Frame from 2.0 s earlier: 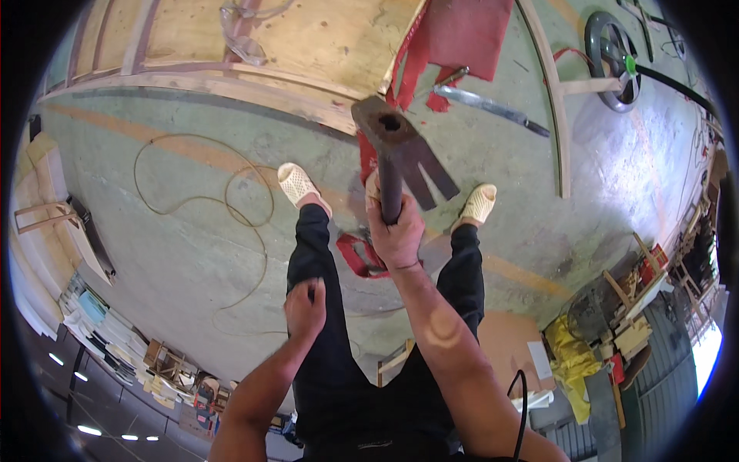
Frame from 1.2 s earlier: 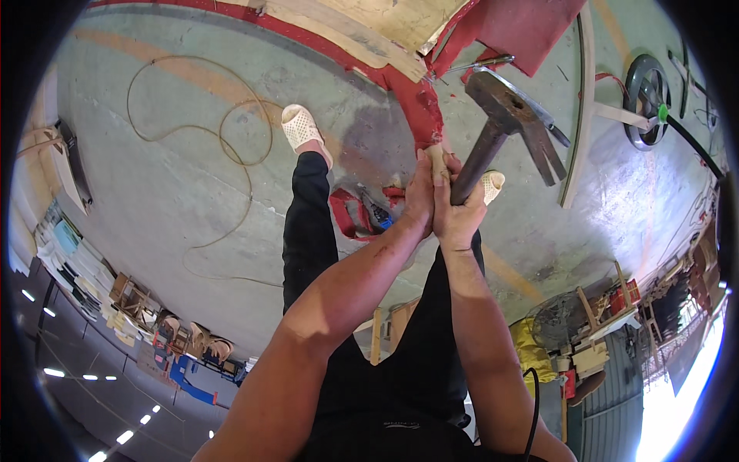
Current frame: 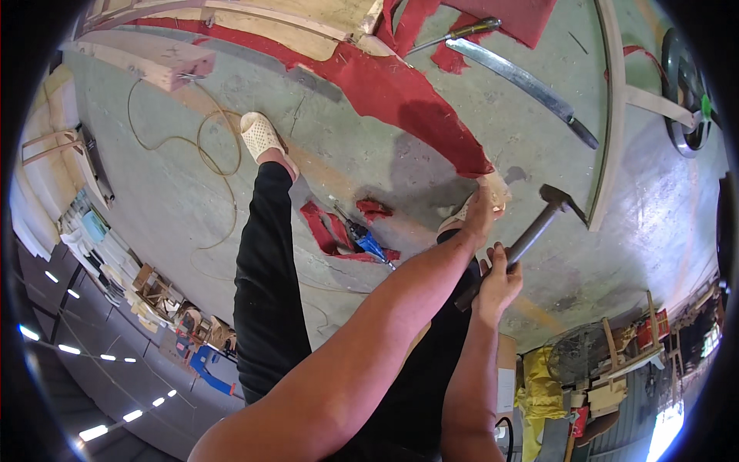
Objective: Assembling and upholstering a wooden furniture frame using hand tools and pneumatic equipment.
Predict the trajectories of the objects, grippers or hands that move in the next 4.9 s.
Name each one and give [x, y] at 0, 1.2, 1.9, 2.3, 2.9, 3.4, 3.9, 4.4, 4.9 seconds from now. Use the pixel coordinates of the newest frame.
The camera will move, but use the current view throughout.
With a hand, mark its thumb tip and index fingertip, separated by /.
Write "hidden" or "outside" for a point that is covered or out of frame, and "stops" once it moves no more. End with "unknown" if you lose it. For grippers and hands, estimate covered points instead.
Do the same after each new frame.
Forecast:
claw hammer: [525, 239] [479, 222] [498, 219] [500, 250] [479, 228] [427, 199] [244, 263] hidden hidden
wooden piece with red fabric: [433, 125] [329, 150] [370, 195] [476, 129] [632, 213] stops
left hand: [476, 184]/[488, 189] [319, 203]/[359, 212] [348, 301]/[329, 270] [460, 237]/[464, 189] [285, 287]/[270, 264] [259, 277]/[249, 270] [251, 266]/[248, 261] [227, 251]/[230, 249] [235, 248]/[239, 250]
right hand: [502, 246]/[501, 246] [458, 231]/[451, 233] [466, 233]/[461, 234] [487, 242]/[475, 245] [474, 225]/[465, 231] [408, 219]/[406, 233] [243, 304]/[263, 310] unknown

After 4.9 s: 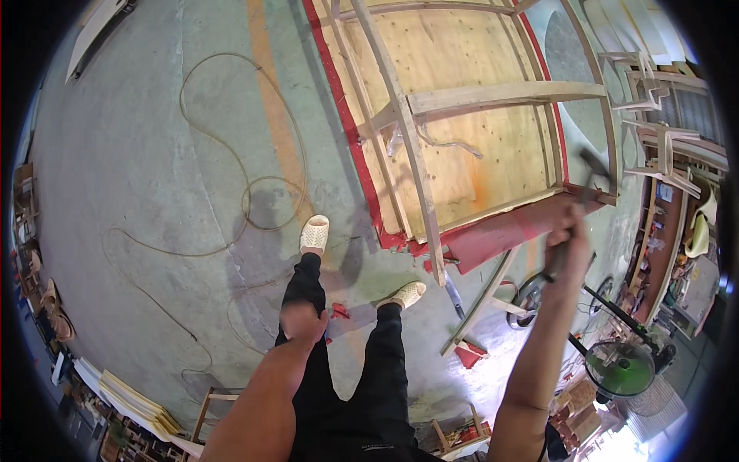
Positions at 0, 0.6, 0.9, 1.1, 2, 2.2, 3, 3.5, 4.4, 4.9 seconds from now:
claw hammer: [581, 202] [491, 218] [621, 264] [535, 285] [284, 276] [264, 262] [251, 222] [187, 189] [125, 164] [136, 122]
wooden cross slat: [505, 94] [505, 94] [505, 94] [505, 94] [505, 94] [505, 94] [549, 118] [574, 167] [622, 189] [607, 105]
left hand: [324, 313]/[310, 311] [315, 311]/[303, 313] [317, 314]/[304, 313] [315, 315]/[302, 315] [293, 273]/[303, 284] [275, 252]/[277, 267] [262, 212]/[257, 228] [194, 173]/[194, 196] [138, 181]/[135, 208] [161, 127]/[148, 149]
right hand: [576, 209]/[570, 214] [486, 219]/[490, 230] [607, 252]/[599, 259] [508, 281]/[498, 290] [293, 322]/[304, 305] [416, 196]/[413, 203] [480, 162]/[463, 163] [543, 251]/[525, 257] [617, 291]/[619, 289] [614, 121]/[599, 105]

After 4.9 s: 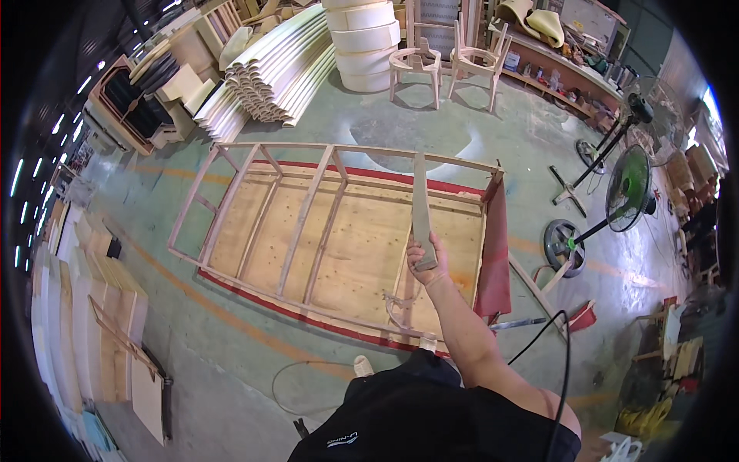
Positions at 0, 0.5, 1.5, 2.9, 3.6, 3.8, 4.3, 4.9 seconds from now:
claw hammer: [303, 431] [248, 388] [275, 407] [209, 337] [317, 180] [320, 275] [301, 183] [311, 315]
wooden cross slat: [420, 208] [414, 362] hidden [571, 362] stops
left hand: [316, 424]/[319, 434] [264, 381]/[268, 392] [283, 411]/[285, 420] [208, 339]/[219, 342] [216, 456]/[223, 458] outside [212, 449]/[222, 456] [199, 432]/[206, 439]
right hand: [423, 242]/[413, 250] [430, 419]/[448, 416] [492, 399]/[489, 404] [230, 373]/[238, 365] [306, 214]/[308, 221] [313, 296]/[317, 302] [298, 208]/[304, 223] [306, 329]/[306, 332]

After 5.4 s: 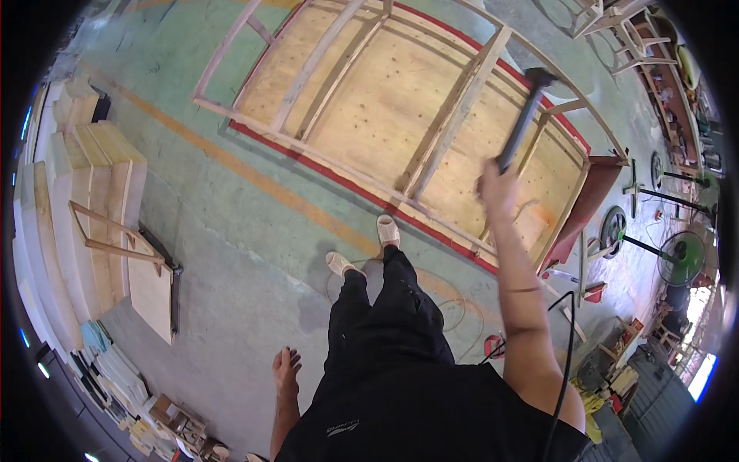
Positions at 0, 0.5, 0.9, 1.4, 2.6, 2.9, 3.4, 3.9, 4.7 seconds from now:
claw hammer: [520, 127] [282, 327] [285, 436] [280, 410] [326, 379] [334, 364] [318, 323] [301, 273] [323, 353]
wooden cross slat: [463, 109] [463, 109] [452, 133] [470, 133] [543, 127] [572, 129] [488, 251] [561, 342] [572, 375]
left hand: [286, 347]/[289, 346] [279, 312]/[282, 321] [292, 433]/[298, 444] [297, 410]/[293, 418] [336, 370]/[332, 380] [342, 369]/[336, 377] [324, 328]/[317, 337] [324, 266]/[314, 277] [334, 354]/[335, 362]
right hand: [483, 160]/[484, 172] [404, 216]/[403, 218] [422, 180]/[426, 189] [447, 185]/[444, 191] [541, 212]/[540, 213] [584, 203]/[582, 204] [459, 277]/[455, 282] [506, 347]/[498, 346] [480, 319]/[478, 320]

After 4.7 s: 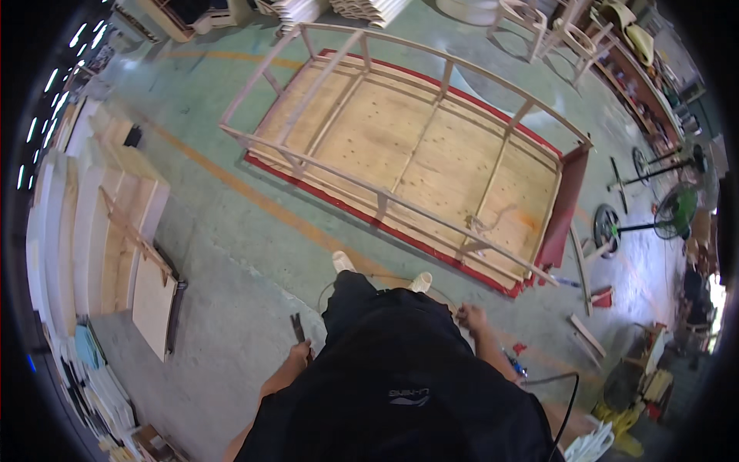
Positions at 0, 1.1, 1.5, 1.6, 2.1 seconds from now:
claw hammer: [300, 335] [283, 165] [350, 56] [356, 23] [313, 156]
left hand: [311, 338]/[312, 347] [254, 203]/[263, 205] [227, 349]/[231, 355] [223, 348]/[228, 356] [174, 284]/[180, 296]
right hand: [464, 303]/[462, 308] [285, 187]/[290, 192] [343, 64]/[342, 75] [348, 34]/[345, 45] [310, 165]/[309, 168]

